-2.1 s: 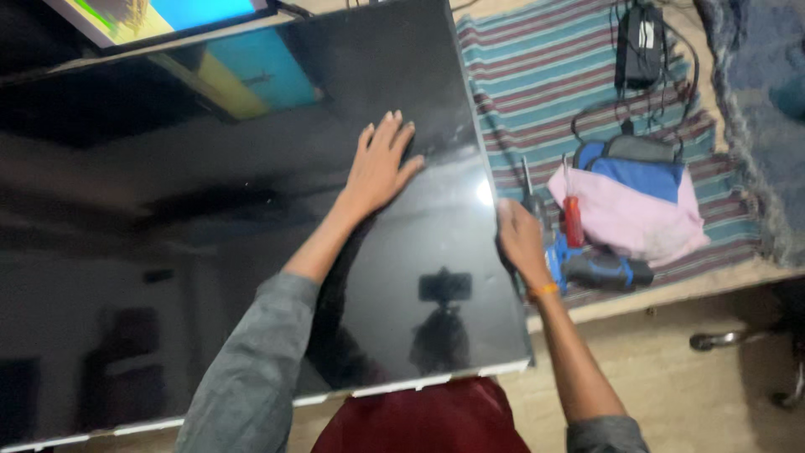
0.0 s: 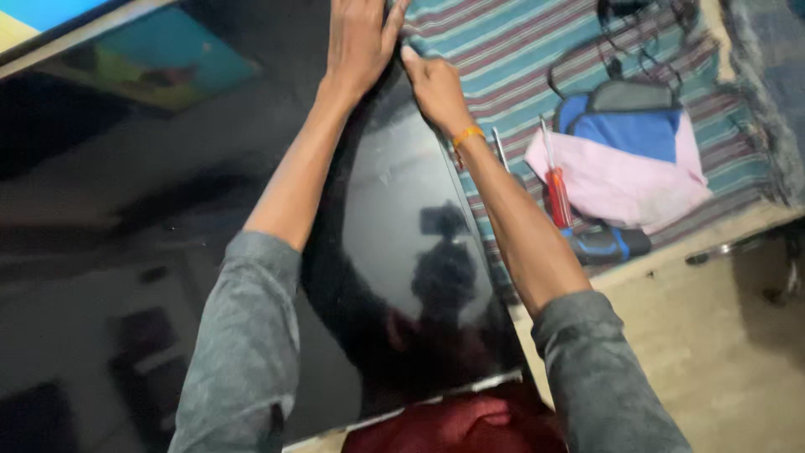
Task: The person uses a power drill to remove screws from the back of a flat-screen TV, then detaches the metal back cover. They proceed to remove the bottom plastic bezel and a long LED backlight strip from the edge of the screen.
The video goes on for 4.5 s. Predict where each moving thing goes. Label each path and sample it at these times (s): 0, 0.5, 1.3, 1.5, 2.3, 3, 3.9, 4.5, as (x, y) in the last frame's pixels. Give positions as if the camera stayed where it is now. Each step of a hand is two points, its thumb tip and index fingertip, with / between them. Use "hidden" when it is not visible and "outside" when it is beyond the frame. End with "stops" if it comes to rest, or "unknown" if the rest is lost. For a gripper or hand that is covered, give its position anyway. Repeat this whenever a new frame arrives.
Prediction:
large flat-screen TV panel: (151, 239) (151, 239) (151, 239) (151, 239) (151, 239) (151, 239) (151, 239) (217, 292)
thin black bezel strip: (443, 157) (454, 159) (478, 156) (482, 157) (441, 197) hidden hidden hidden
left hand: (399, 8)/outside (548, 276)/(504, 262) (568, 275)/(521, 260) (577, 276)/(535, 254) (308, 408)/(302, 400) outside outside outside
right hand: (406, 55)/(418, 81) (533, 321)/(530, 324) (551, 324)/(545, 346) (568, 317)/(556, 335) (474, 315)/(484, 287) (268, 361)/(277, 349) outside outside

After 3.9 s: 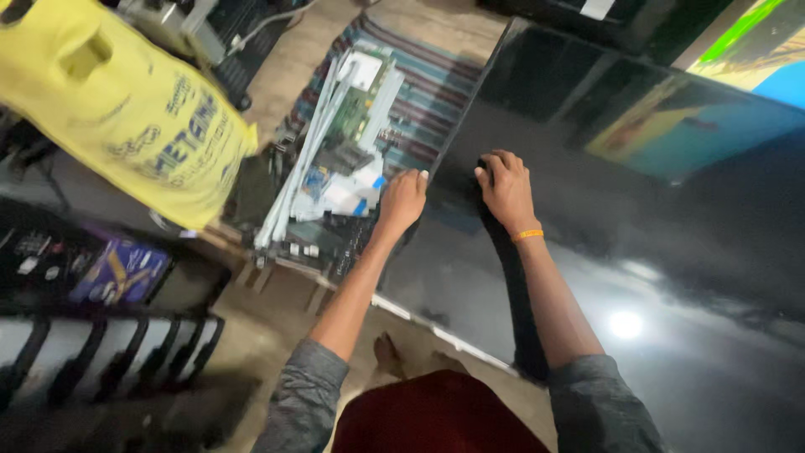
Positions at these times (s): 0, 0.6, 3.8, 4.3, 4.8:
large flat-screen TV panel: (679, 252) (614, 256) (534, 184) (519, 189) (567, 251)
thin black bezel strip: (443, 154) (398, 153) (397, 108) (395, 125) (332, 151)
left hand: (423, 170)/(418, 178) (397, 148)/(395, 179) (326, 246)/(322, 260) (338, 253)/(334, 275) (275, 267)/(265, 287)
right hand: (478, 171)/(485, 157) (494, 29)/(513, 48) (473, 77)/(477, 72) unknown

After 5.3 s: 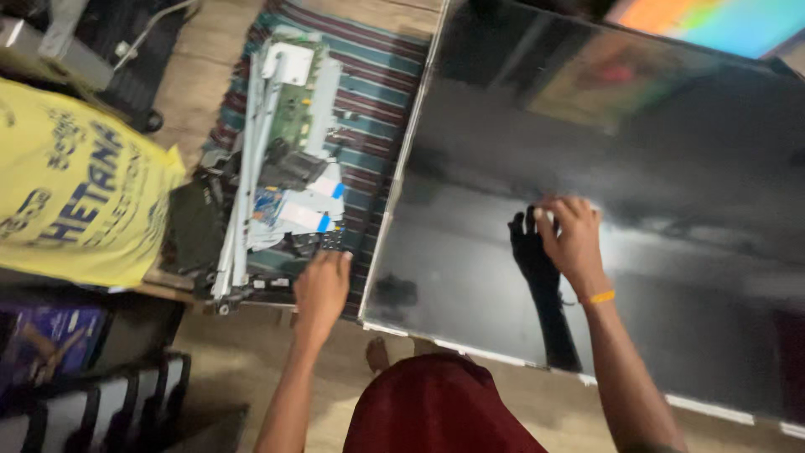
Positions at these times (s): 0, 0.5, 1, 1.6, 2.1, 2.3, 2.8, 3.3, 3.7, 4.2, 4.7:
large flat-screen TV panel: (654, 226) (654, 226) (640, 234) (622, 220) (635, 215) (679, 215) (715, 220) (640, 212) (564, 175) (619, 211) (630, 195)
left hand: (347, 253)/(340, 261) (416, 74)/(398, 71) (412, 13)/(403, 30) outside/(442, 17) outside/(452, 16) outside/(467, 4) outside outside outside outside outside
right hand: (536, 212)/(539, 207) (617, 110)/(620, 114) (717, 5)/(730, 29) (770, 15)/(764, 37) (741, 8)/(746, 30) outside outside outside outside outside (624, 3)/(630, 18)

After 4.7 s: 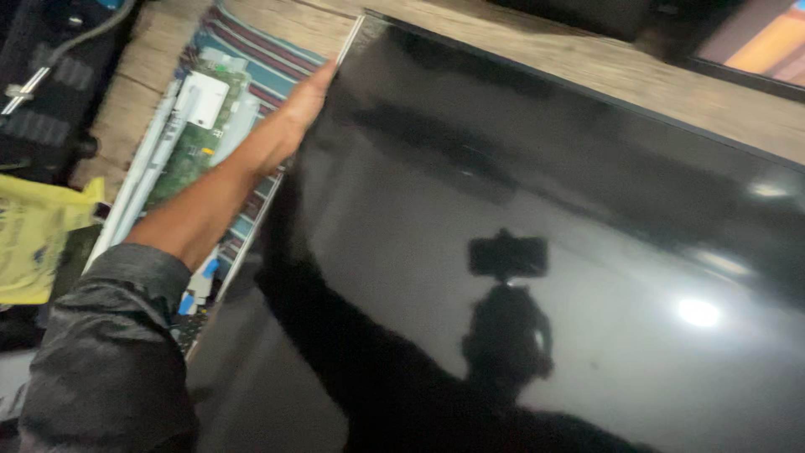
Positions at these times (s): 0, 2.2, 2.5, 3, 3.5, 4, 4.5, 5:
large flat-screen TV panel: (566, 352) (566, 394) (652, 341) stops
left hand: (329, 55)/(350, 79) (321, 59)/(316, 73) (317, 55)/(302, 51) (502, 250)/(501, 226) (518, 250)/(517, 215) outside outside outside

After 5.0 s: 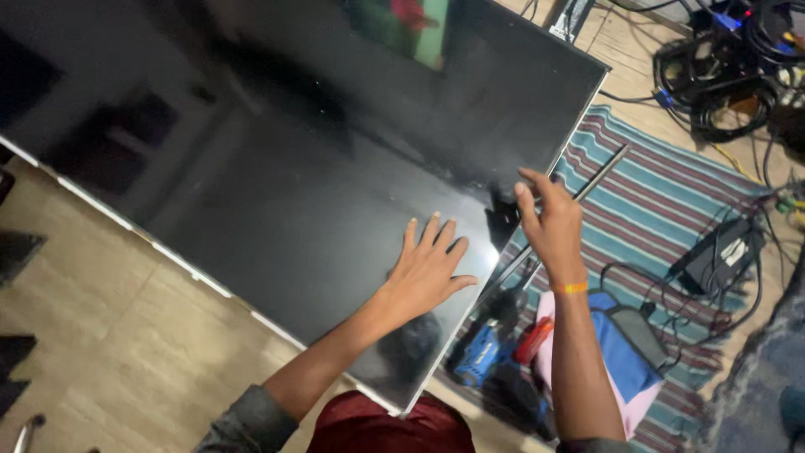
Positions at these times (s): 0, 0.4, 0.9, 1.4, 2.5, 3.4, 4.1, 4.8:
large flat-screen TV panel: (277, 113) (277, 113) (212, 142) (190, 116) (189, 100) (225, 91) (207, 97) (228, 133)
left hand: (476, 280)/(465, 239) (497, 266)/(501, 224) (499, 205)/(484, 177) (504, 168)/(492, 152) (499, 109)/(473, 107) (528, 160)/(500, 144) (521, 163)/(493, 149) (528, 169)/(526, 156)
right hand: (519, 184)/(525, 167) (506, 89)/(509, 86) (426, 35)/(453, 61) outside/(447, 31) (503, 50)/(511, 87) (541, 84)/(528, 79) (538, 87)/(522, 82) (549, 147)/(546, 150)

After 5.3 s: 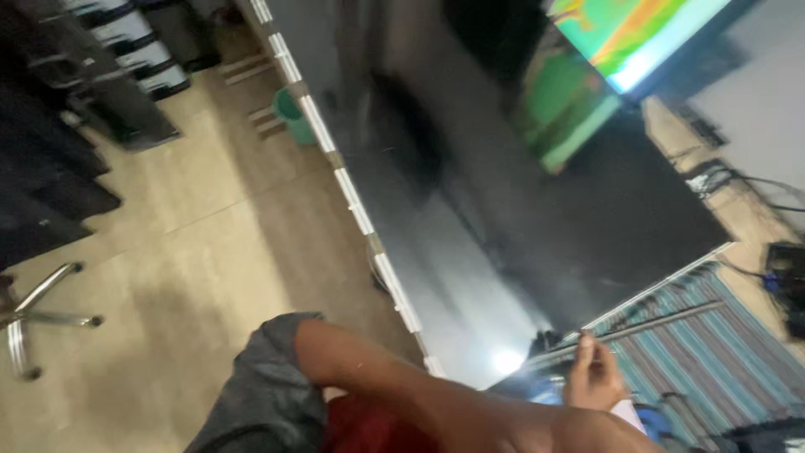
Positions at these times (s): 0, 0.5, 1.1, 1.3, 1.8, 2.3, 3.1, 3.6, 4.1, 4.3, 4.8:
left hand: outside (230, 387)/(280, 379) (118, 202)/(131, 221) (152, 166)/(161, 173) (165, 79)/(171, 87) (200, 55)/(234, 72) (245, 38)/(271, 40) (254, 29)/(270, 35) (264, 53)/(276, 54) (260, 52)/(272, 51) (241, 32)/(262, 48)
right hand: (585, 343)/(587, 337) (469, 293)/(473, 292) (296, 189)/(299, 184) (239, 154)/(243, 148) (213, 103)/(219, 98) (284, 204)/(288, 204) (317, 195)/(342, 188) (311, 142)/(320, 141) (336, 173)/(336, 168) (351, 179)/(352, 172) (343, 168)/(338, 160)

